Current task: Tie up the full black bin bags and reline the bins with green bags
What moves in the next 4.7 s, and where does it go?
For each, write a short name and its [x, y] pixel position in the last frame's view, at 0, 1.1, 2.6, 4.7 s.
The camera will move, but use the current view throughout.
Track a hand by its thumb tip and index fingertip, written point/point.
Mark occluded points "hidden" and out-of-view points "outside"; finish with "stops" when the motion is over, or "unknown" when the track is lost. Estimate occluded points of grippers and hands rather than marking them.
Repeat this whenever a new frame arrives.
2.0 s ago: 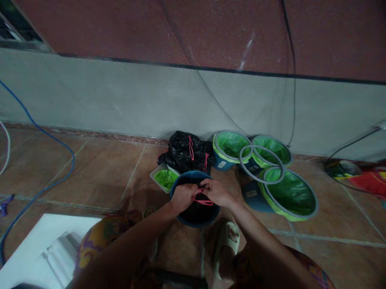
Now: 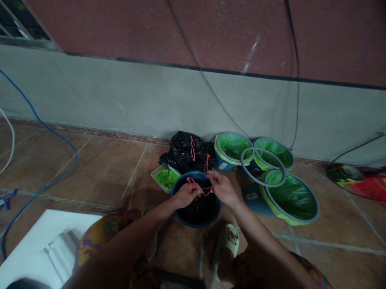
black bin bag with red drawstring: [197, 206] [193, 208] [197, 206] [191, 200]
left hand: [201, 192]/[202, 196] [195, 193]/[199, 194] [191, 192]/[192, 197] [181, 181]/[182, 171]
right hand: [208, 180]/[203, 174] [202, 191]/[197, 191] [210, 189]/[209, 192] [201, 191]/[201, 196]

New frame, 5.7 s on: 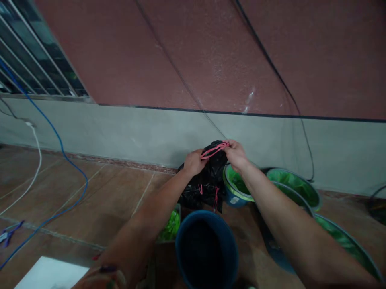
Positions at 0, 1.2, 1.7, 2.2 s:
black bin bag with red drawstring: [212, 163] [198, 181] stops
green bin bag: [171, 225] [171, 225] [165, 219] [159, 213]
left hand: [207, 159]/[205, 153] [166, 201]/[166, 200] unknown
right hand: [219, 146]/[218, 145] [203, 185]/[206, 174] [191, 211]/[189, 205] [178, 217]/[177, 209]

